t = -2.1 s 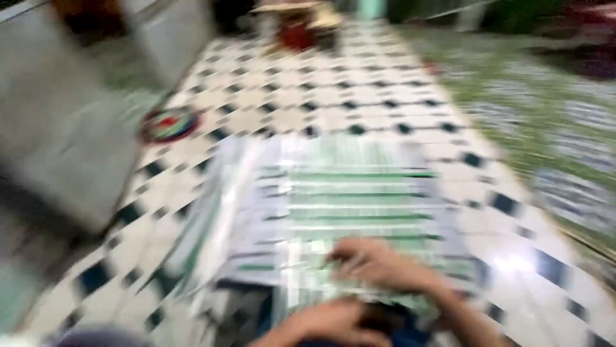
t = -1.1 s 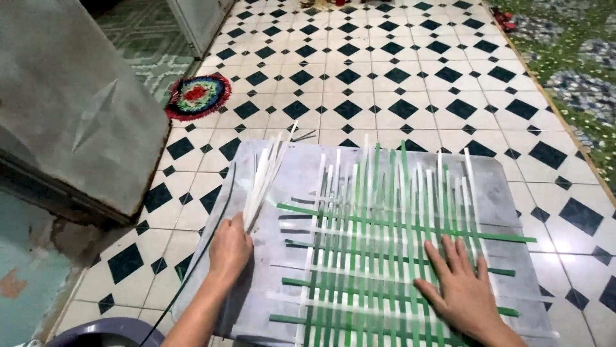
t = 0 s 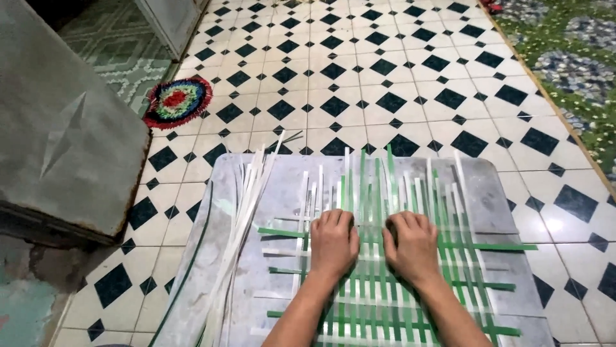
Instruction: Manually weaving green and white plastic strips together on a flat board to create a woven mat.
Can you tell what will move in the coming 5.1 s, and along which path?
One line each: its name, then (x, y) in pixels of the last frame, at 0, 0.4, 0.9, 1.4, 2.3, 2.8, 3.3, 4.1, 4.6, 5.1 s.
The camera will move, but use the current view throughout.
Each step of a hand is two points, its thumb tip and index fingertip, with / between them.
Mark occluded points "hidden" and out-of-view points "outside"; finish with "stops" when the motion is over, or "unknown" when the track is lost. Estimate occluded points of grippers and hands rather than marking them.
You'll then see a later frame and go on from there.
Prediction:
long green plastic strip: (191, 262) (191, 262) (191, 262) (191, 262) (191, 262) (191, 262) (191, 262) (191, 262) (191, 262) (174, 285)
left hand: (354, 229)/(353, 222) (352, 231)/(352, 224) (353, 231)/(353, 227) (358, 228)/(352, 227) (350, 212)/(344, 208) unknown
right hand: (385, 231)/(387, 226) (384, 231)/(388, 229) (448, 217)/(445, 218) (471, 227)/(477, 225) (402, 222)/(408, 216) unknown

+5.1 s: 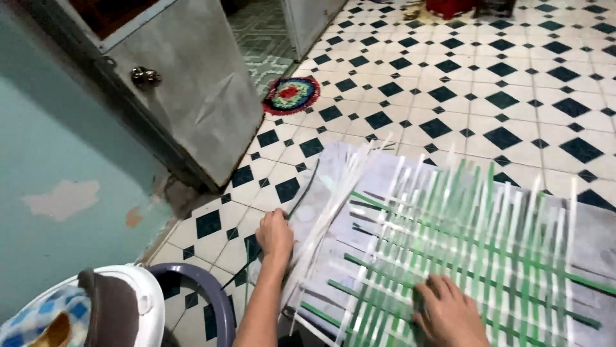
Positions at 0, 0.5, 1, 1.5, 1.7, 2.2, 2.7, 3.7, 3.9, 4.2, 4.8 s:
long green plastic strip: (274, 231) (491, 312) outside outside outside outside outside outside outside outside outside
left hand: (280, 222)/(284, 215) (482, 309)/(497, 304) (510, 274)/(508, 239) (501, 284)/(496, 243) (498, 279)/(491, 237) (550, 240)/(567, 237) (560, 254)/(557, 240) (553, 264)/(555, 243) (554, 263)/(556, 243) (549, 256)/(558, 237) (528, 256)/(536, 246)
right hand: (412, 309)/(417, 284) (493, 316)/(464, 290) outside outside outside outside outside outside/(614, 270) (615, 277)/(600, 269) (607, 268)/(591, 264) (606, 268)/(595, 265)

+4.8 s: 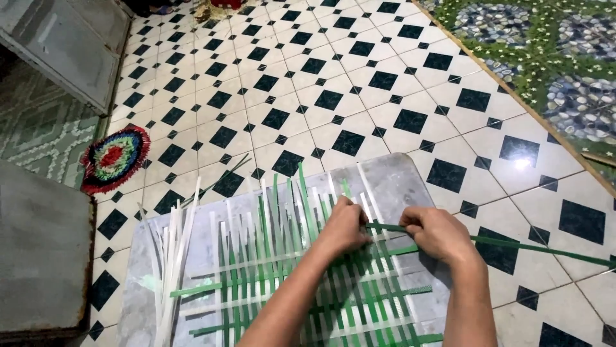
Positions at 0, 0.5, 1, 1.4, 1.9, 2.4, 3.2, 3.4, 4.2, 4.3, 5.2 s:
long green plastic strip: (496, 242) (486, 242) (472, 250) (475, 255) (481, 255) (482, 233) (483, 220) (484, 218) (478, 213) stops
left hand: (362, 240)/(364, 226) (371, 244)/(366, 230) (370, 245)/(363, 233) (370, 243)/(362, 232) (370, 240)/(363, 227) (371, 241)/(365, 224) (371, 241)/(368, 225) (373, 242)/(368, 225) (372, 241)/(368, 224) (373, 241)/(369, 224) (371, 235)/(366, 211)
right hand: (408, 229)/(402, 227) (390, 225)/(390, 227) (389, 226)/(390, 232) (390, 226)/(391, 233) (393, 225)/(393, 232) (391, 226)/(391, 233) (391, 218)/(389, 225) (393, 219)/(390, 227) (385, 220)/(386, 228) stops

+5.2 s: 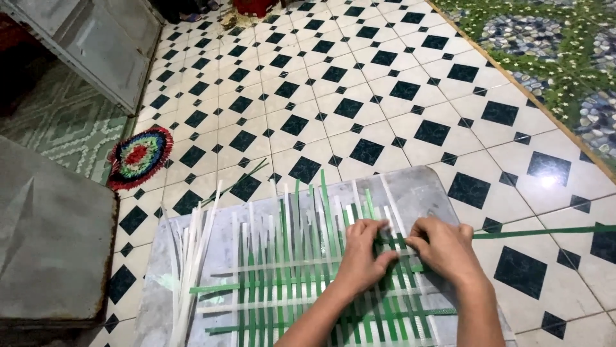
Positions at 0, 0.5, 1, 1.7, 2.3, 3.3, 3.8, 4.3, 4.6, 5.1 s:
long green plastic strip: (508, 233) (516, 246) (514, 248) (522, 250) (522, 253) (520, 257) (514, 238) (504, 242) (486, 245) hidden
left hand: (392, 249)/(387, 224) (380, 209)/(361, 202) (373, 204)/(363, 200) (374, 206)/(370, 203) (384, 220)/(384, 208) (364, 231)/(371, 228) (366, 227)/(381, 208) (364, 218)/(363, 206) (365, 216)/(364, 201) (374, 225)/(364, 208)
right hand: (407, 236)/(412, 244) (415, 239)/(421, 246) (416, 240)/(422, 247) (417, 241)/(421, 246) (417, 242)/(422, 247) (419, 240)/(422, 248) (409, 240)/(413, 243) stops

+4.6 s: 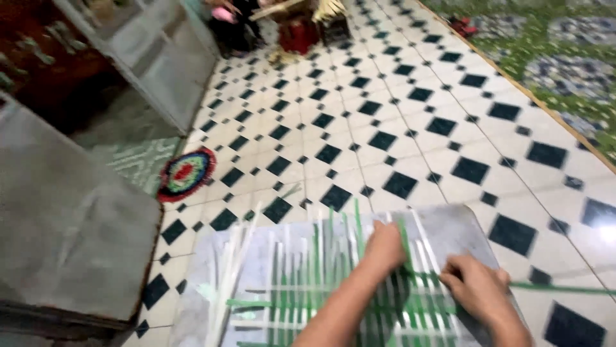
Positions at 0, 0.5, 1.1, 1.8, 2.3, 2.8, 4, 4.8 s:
long green plastic strip: (525, 286) hidden hidden (534, 290) (527, 282) (528, 278) (511, 274) (513, 278)
left hand: (397, 245)/(396, 230) (406, 255)/(396, 237) (400, 251)/(390, 234) (401, 252)/(402, 251) (392, 256)/(408, 248) (392, 256)/(407, 251) (380, 247)/(377, 244) (373, 269)/(373, 270)

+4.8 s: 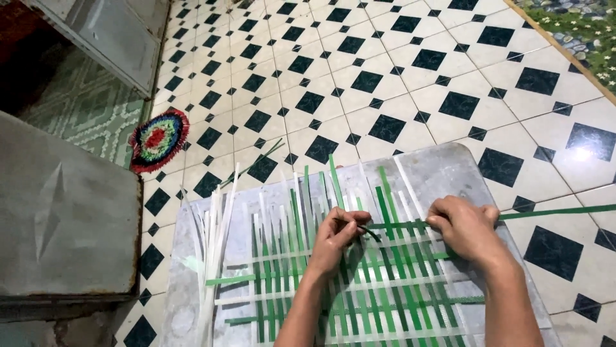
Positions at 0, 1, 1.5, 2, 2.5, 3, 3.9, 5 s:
left hand: (356, 223)/(355, 224) (361, 210)/(359, 199) (352, 185)/(347, 179) (359, 203)/(351, 202) (358, 223)/(363, 222) (363, 224)/(372, 215) (344, 224)/(352, 225) (346, 223)/(347, 225)

